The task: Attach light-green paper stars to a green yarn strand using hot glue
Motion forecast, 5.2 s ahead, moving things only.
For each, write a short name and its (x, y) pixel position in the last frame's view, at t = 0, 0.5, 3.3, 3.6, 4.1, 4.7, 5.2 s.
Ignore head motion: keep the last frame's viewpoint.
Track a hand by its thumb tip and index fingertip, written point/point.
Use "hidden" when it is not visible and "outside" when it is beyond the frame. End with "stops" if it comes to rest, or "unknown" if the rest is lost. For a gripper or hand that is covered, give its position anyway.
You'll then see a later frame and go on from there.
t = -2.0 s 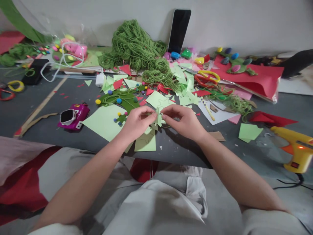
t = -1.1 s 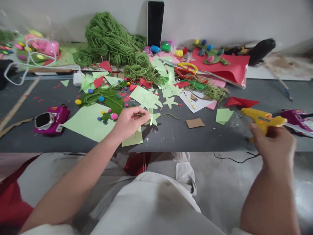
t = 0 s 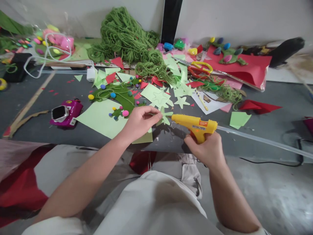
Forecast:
yellow hot glue gun: (197, 125) (197, 125) (290, 129) stops
light-green paper star: (165, 117) (165, 117) (172, 126) (172, 126) stops
small brown cardboard piece: (209, 124) (209, 124) (209, 124) (204, 124) (192, 124) (178, 124) (184, 124)
left hand: (165, 116)/(162, 118) (165, 116)/(162, 117) (169, 129)/(170, 131) (169, 130)/(168, 132) (166, 132)/(166, 134) stops
right hand: (188, 136)/(191, 140) (190, 137)/(191, 140) (275, 140)/(291, 138) (210, 135)/(201, 128) (179, 129)/(169, 129) (186, 128)/(174, 125) (188, 130)/(171, 130)

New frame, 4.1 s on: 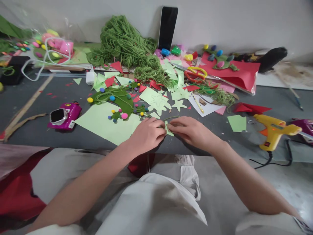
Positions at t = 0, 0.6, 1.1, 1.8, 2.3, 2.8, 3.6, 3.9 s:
small brown cardboard piece: (189, 126) (176, 126) (181, 126) (190, 126) (180, 126) (170, 129) (179, 126) hidden
right hand: (176, 130)/(167, 131) (183, 129)/(172, 127) (186, 132)/(169, 131) (194, 118)/(184, 117) (184, 127)/(182, 119) (175, 131)/(168, 128) (184, 130)/(176, 127) (181, 131)/(170, 130)

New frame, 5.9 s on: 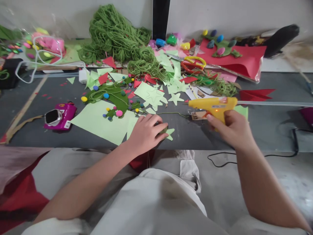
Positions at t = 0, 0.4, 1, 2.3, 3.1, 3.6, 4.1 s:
yellow hot glue gun: (215, 106) (196, 118) (193, 119) (192, 117) (267, 107) (289, 115) (287, 120)
left hand: (167, 133)/(166, 126) (167, 133)/(164, 132) (166, 133)/(164, 134) (166, 133)/(162, 135) (166, 133)/(163, 132) (167, 132)/(162, 133) (165, 134)/(161, 137)
right hand: (207, 118)/(211, 122) (190, 129)/(200, 130) (193, 131)/(202, 133) (194, 129)/(205, 131) (248, 117)/(257, 118) (267, 121)/(273, 123) unknown

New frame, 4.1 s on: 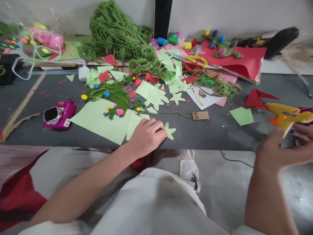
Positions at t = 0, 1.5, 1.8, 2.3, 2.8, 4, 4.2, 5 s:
light-green paper star: (169, 131) (167, 133) (168, 131) (167, 132) (169, 132) (166, 131) (165, 130) (142, 105)
small brown cardboard piece: (201, 116) (166, 124) (176, 119) (166, 123) (191, 114) stops
left hand: (166, 132)/(162, 136) (164, 136)/(161, 137) (164, 138)/(162, 138) (164, 137)/(161, 138) (164, 135)/(164, 134) (162, 131)/(159, 127) (160, 129)/(157, 127) (145, 103)/(139, 109)

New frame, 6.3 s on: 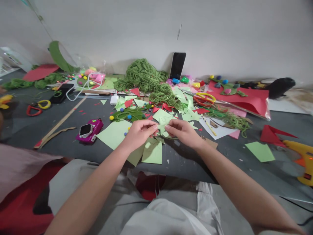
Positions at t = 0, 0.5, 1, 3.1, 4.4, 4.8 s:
yellow hot glue gun: (304, 157) (304, 157) (304, 157) hidden (204, 145) (203, 146)
light-green paper star: (163, 128) (165, 126) (161, 127) (175, 139) stops
left hand: (160, 128)/(160, 128) (161, 128)/(159, 129) (159, 130)/(157, 126) (171, 139)/(173, 140) stops
right hand: (164, 127)/(171, 133) (163, 133)/(163, 131) (163, 130)/(164, 121) unknown

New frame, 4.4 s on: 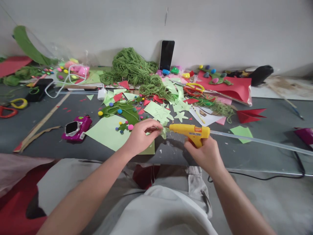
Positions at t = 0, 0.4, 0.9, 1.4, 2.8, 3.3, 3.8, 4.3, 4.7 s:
yellow hot glue gun: (192, 133) (192, 133) (191, 134) (191, 133) hidden (288, 136) (287, 139) stops
light-green paper star: (164, 131) (164, 131) (163, 131) (164, 131) (164, 130) (165, 131) (165, 130) (158, 121) (168, 139)
left hand: (161, 131)/(162, 131) (161, 131)/(162, 131) (161, 131)/(161, 129) (160, 132)/(160, 130) (161, 130)/(159, 121) (163, 131)/(161, 123) (163, 130)/(161, 123) (159, 125)/(154, 120) (167, 136)/(164, 134)

